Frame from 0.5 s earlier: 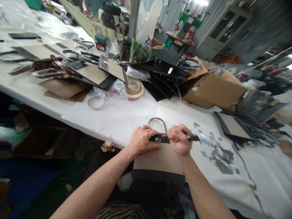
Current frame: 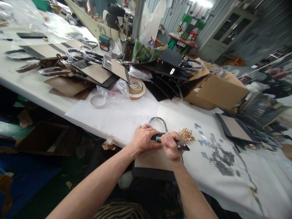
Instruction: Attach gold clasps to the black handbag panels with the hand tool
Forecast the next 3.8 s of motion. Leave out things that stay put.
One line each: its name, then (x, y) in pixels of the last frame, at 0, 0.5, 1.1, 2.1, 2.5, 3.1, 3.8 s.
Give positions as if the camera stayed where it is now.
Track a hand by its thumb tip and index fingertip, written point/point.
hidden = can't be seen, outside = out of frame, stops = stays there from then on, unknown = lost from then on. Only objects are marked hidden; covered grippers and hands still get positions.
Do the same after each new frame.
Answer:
black metal hand tool: hidden hidden (176, 138) (170, 137) (165, 136) (213, 167) (203, 165)
black and tan handbag panel with handle: (158, 158) (157, 156) (157, 156) (157, 156) (156, 156) (160, 152) (159, 154)
left hand: (162, 145)/(160, 134) (161, 144)/(160, 134) (164, 148)/(161, 133) (162, 145)/(160, 137) (161, 143)/(159, 138) (161, 141)/(160, 130) (151, 123)/(149, 120)

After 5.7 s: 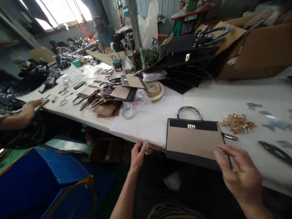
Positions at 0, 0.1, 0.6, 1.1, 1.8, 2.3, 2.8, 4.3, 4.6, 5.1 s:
strip of beige masking tape: (147, 147) (146, 146) (162, 153) (194, 158) hidden hidden (179, 152) (188, 148) (188, 149) (185, 148)
small piece of beige masking tape: hidden hidden hidden hidden hidden hidden (214, 138) (191, 127) stops
left hand: (145, 144)/(146, 145) (147, 145)/(147, 148) (162, 158)/(162, 161) (192, 158)/(186, 167) (209, 178)/(209, 184) (213, 184)/(215, 192) (181, 149)/(184, 151) (188, 143)/(193, 148) (189, 141)/(193, 147) (186, 141)/(187, 144)

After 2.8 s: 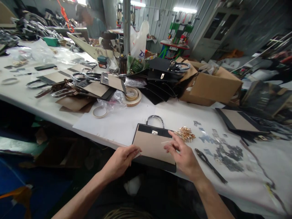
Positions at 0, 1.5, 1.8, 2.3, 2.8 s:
strip of beige masking tape: (137, 154) (147, 152) (147, 152) (145, 151) (110, 145)
small piece of beige masking tape: (166, 144) (154, 133) stops
left hand: (139, 151)/(142, 153) (148, 147)/(151, 152) (149, 146)/(152, 151) (146, 145)/(148, 148) (113, 140)/(103, 131)
right hand: (166, 146)/(165, 138) (153, 132)/(152, 128) (154, 133)/(152, 128) (151, 133)/(152, 126) (156, 148)/(156, 145)

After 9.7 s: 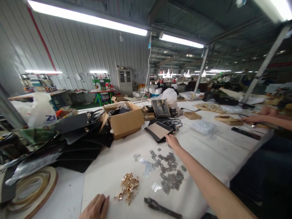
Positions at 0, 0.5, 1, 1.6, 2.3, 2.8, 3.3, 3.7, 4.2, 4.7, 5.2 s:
black and tan handbag panel with handle: (159, 130) (157, 128) (153, 141) outside outside outside outside stops
small gold clasp: hidden hidden hidden hidden hidden (129, 218) (127, 207) (128, 216) (144, 207) (135, 213) outside

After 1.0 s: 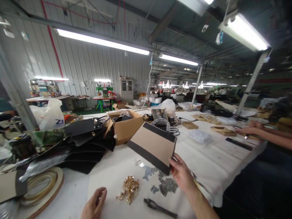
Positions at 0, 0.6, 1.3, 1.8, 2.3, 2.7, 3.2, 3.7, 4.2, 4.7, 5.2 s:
black and tan handbag panel with handle: (153, 145) outside outside outside outside stops
small gold clasp: hidden hidden hidden (131, 213) (129, 204) (130, 210) (144, 203) (136, 209) outside outside outside
right hand: (169, 159)/(168, 152) outside outside (128, 218)/(130, 208) (129, 208)/(131, 206) (132, 214)/(133, 210) (147, 203)/(146, 200) (138, 208)/(139, 205) outside outside outside

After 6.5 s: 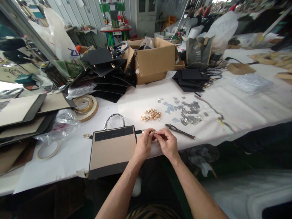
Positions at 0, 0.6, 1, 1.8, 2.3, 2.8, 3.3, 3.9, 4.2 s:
black and tan handbag panel with handle: (113, 151) (113, 151) (113, 151) (113, 151) (117, 155) (123, 158) (128, 160) (96, 159) (59, 154)
small gold clasp: (153, 133) (155, 133) (156, 135) (143, 148) (131, 147) (134, 138) (128, 138) (142, 130) (140, 134)
left hand: (153, 133)/(155, 132) (152, 133)/(155, 131) (155, 135)/(158, 132) (122, 155)/(121, 142) (101, 149)/(96, 144) (106, 159)/(101, 139) (112, 156)/(111, 144) (76, 160)/(74, 143) (71, 169)/(52, 139)
right hand: (156, 134)/(157, 135) (158, 133)/(157, 132) (159, 132)/(158, 135) (143, 151)/(144, 142) (130, 150)/(134, 144) (133, 142)/(135, 135) (129, 141)/(130, 136) (143, 134)/(144, 127) (141, 135)/(142, 129)

